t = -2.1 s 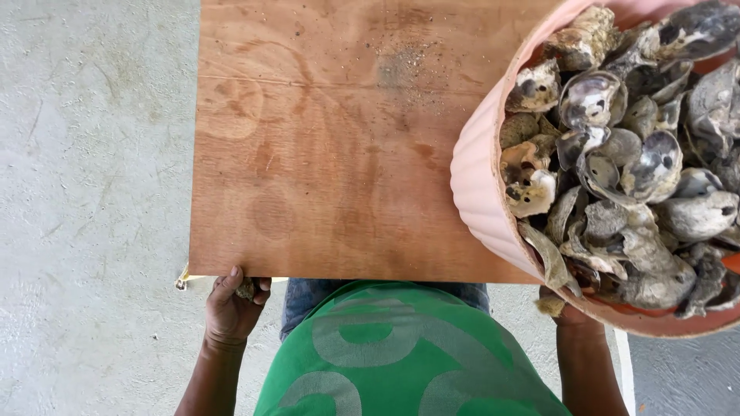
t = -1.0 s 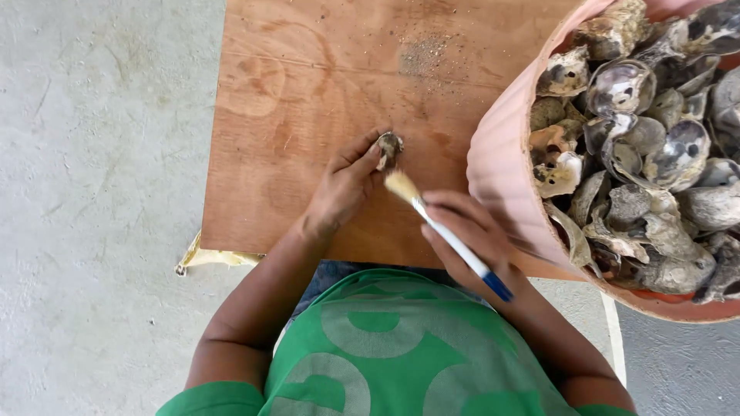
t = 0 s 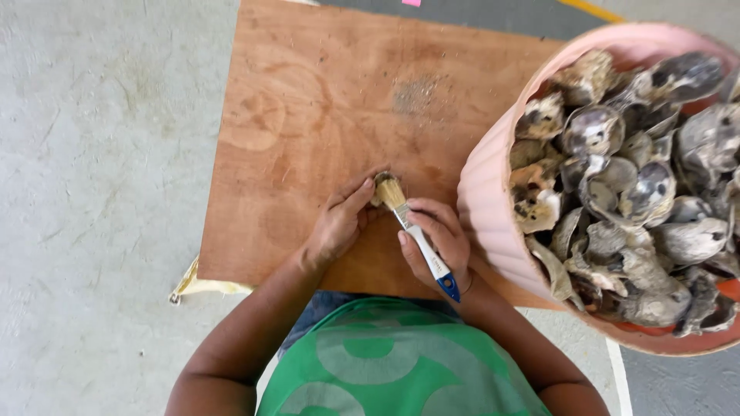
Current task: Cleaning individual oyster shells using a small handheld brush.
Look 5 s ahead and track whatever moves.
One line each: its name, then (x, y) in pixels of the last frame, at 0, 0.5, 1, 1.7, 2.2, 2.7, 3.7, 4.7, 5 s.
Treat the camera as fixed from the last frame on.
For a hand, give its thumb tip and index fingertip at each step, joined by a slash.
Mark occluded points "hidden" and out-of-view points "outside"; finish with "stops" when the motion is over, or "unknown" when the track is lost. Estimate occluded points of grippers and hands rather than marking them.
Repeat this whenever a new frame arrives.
small paintbrush with white and blue handle: (417, 237) (417, 178) (420, 160) (424, 153) (423, 175) (425, 178) (427, 182) (428, 181) (436, 172)
small dark oyster shell: (383, 187) (389, 106) (386, 111) (379, 110) (389, 118) (397, 123) (401, 127) (400, 123) (394, 120)
left hand: (367, 178)/(388, 164) (374, 99)/(394, 87) (368, 105)/(384, 93) (361, 104)/(377, 90) (372, 112)/(389, 100) (378, 115)/(395, 105) (385, 120)/(401, 108) (383, 115)/(401, 106) (377, 110)/(396, 102)
right hand: (402, 230)/(412, 212) (395, 176)/(410, 147) (404, 154)/(417, 132) (406, 146)/(415, 127) (402, 170)/(405, 157) (406, 170)/(409, 156) (406, 171)/(410, 156) (407, 168)/(409, 153) (418, 164)/(421, 150)

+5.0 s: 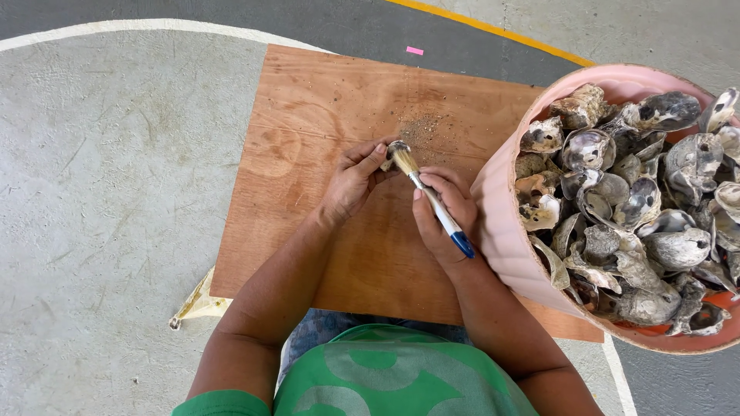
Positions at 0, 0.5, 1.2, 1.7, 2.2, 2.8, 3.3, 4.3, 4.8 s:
small paintbrush with white and blue handle: (432, 200) (430, 203) (425, 201) (422, 204) (419, 210) (428, 177) (429, 183) (421, 198) (401, 193)
small dark oyster shell: (395, 154) (397, 155) (399, 156) (398, 156) (392, 156) (151, 216) hidden hidden hidden
whitish oyster shell with dark spots and a hole: (638, 201) (638, 201) (638, 201) (638, 201) (638, 201) hidden hidden (616, 181) (629, 98)
left hand: (380, 144)/(397, 138) (380, 145)/(397, 140) (384, 148)/(400, 142) (384, 150)/(396, 145) (383, 148)/(396, 145) (149, 210)/(148, 198) (179, 236)/(174, 227) (616, 199)/(629, 176) (622, 89)/(610, 80)
right hand: (416, 192)/(419, 179) (411, 196)/(412, 182) (409, 191)/(409, 178) (406, 193)/(408, 182) (398, 200)/(397, 192) (409, 171)/(407, 167) (409, 174)/(408, 171) (405, 184)/(422, 144) (390, 187)/(395, 166)

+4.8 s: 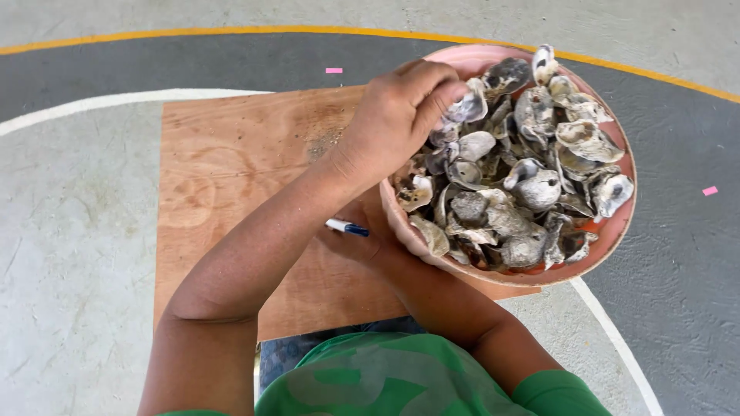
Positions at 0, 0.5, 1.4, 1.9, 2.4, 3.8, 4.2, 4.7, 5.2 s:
small paintbrush with white and blue handle: (332, 223) (365, 192) (366, 219) (364, 223) (361, 227) (360, 217) (361, 227) stops
whitish oyster shell with dark spots and a hole: (465, 104) (295, 147) (329, 181) (329, 181) (328, 182) (333, 182) (326, 180) (333, 183) (336, 187)
left hand: (464, 93)/(459, 84) (271, 129)/(285, 137) (314, 174)/(328, 169) (314, 176)/(328, 168) (313, 176)/(328, 169) (316, 177)/(331, 171) (310, 176)/(325, 169) (316, 176)/(331, 171) (317, 179)/(333, 173)
right hand: (319, 220)/(319, 199) (349, 188)/(350, 174) (349, 214)/(349, 200) (348, 217)/(345, 206) (342, 225)/(339, 214) (345, 212)/(343, 198) (342, 221)/(340, 210) stops

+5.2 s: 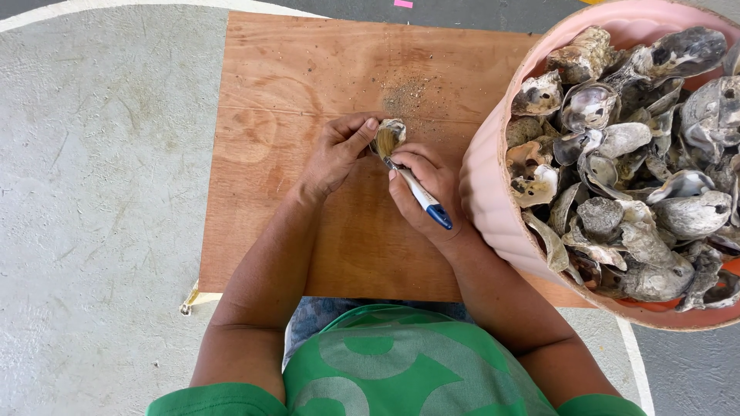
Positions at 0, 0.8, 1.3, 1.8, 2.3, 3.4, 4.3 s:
left hand: (373, 121)/(389, 119) (372, 121)/(390, 117) (373, 122)/(389, 119) (375, 123)/(390, 119) (371, 119)/(388, 115) (373, 122)/(389, 116) (365, 115)/(383, 104)

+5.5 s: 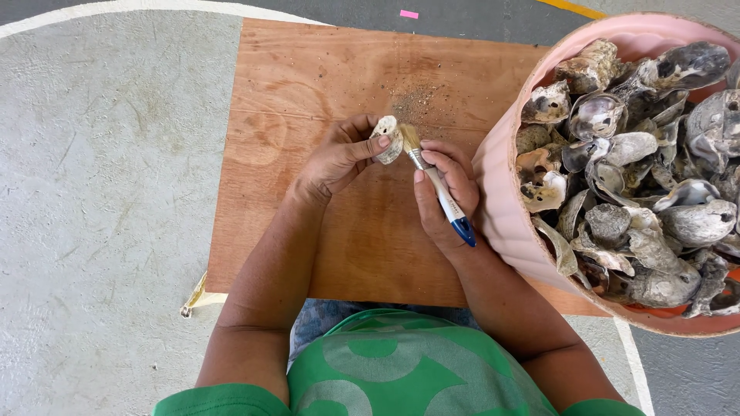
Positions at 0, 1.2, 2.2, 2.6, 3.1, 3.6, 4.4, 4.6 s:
small paintbrush with white and blue handle: (436, 183) (416, 182) (431, 182) (420, 189) stops
whitish oyster shell with dark spots and a hole: (386, 139) (379, 125) (383, 119) stops
left hand: (385, 138)/(392, 124) (368, 116)/(376, 120) (369, 117)/(377, 117) (373, 120)/(380, 122) (374, 119)/(382, 121) (370, 116)/(379, 110) (374, 128)/(377, 110) (372, 118)/(378, 111)
right hand: (419, 173)/(421, 155) (397, 174)/(401, 157) (417, 169)/(421, 153) (402, 180)/(405, 165) (407, 177)/(410, 160) (405, 175)/(407, 160) (400, 176)/(403, 159) (406, 174)/(409, 158)

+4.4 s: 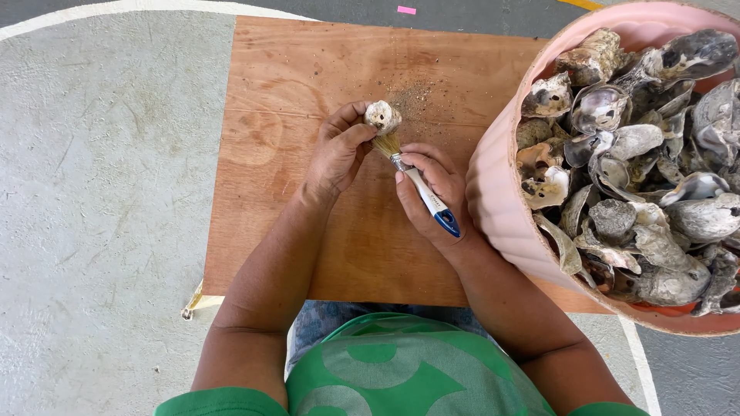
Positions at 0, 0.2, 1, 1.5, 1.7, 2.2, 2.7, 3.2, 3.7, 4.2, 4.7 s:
small paintbrush with white and blue handle: (417, 184) (421, 183) (424, 179) (413, 189) (406, 188) (418, 186) (423, 181) (421, 181) (423, 179) (432, 175) (433, 176)
left hand: (372, 127)/(375, 109) (369, 116)/(375, 109) (377, 118)/(384, 117) (373, 111)/(379, 116) (371, 107)/(378, 115) (365, 106)/(374, 114) (365, 107)/(376, 110) (366, 109)/(376, 113) (366, 111)/(375, 111) (375, 112)/(383, 115) (380, 118)/(388, 120)
right hand: (398, 175)/(400, 157) (404, 173)/(407, 156) (410, 170)/(414, 150) (396, 181)/(398, 161) (388, 181)/(392, 163) (402, 176)/(405, 157) (408, 172)/(411, 155) (404, 172)/(404, 159) (400, 169)/(400, 156) (416, 165)/(421, 146) (417, 166)/(421, 145)

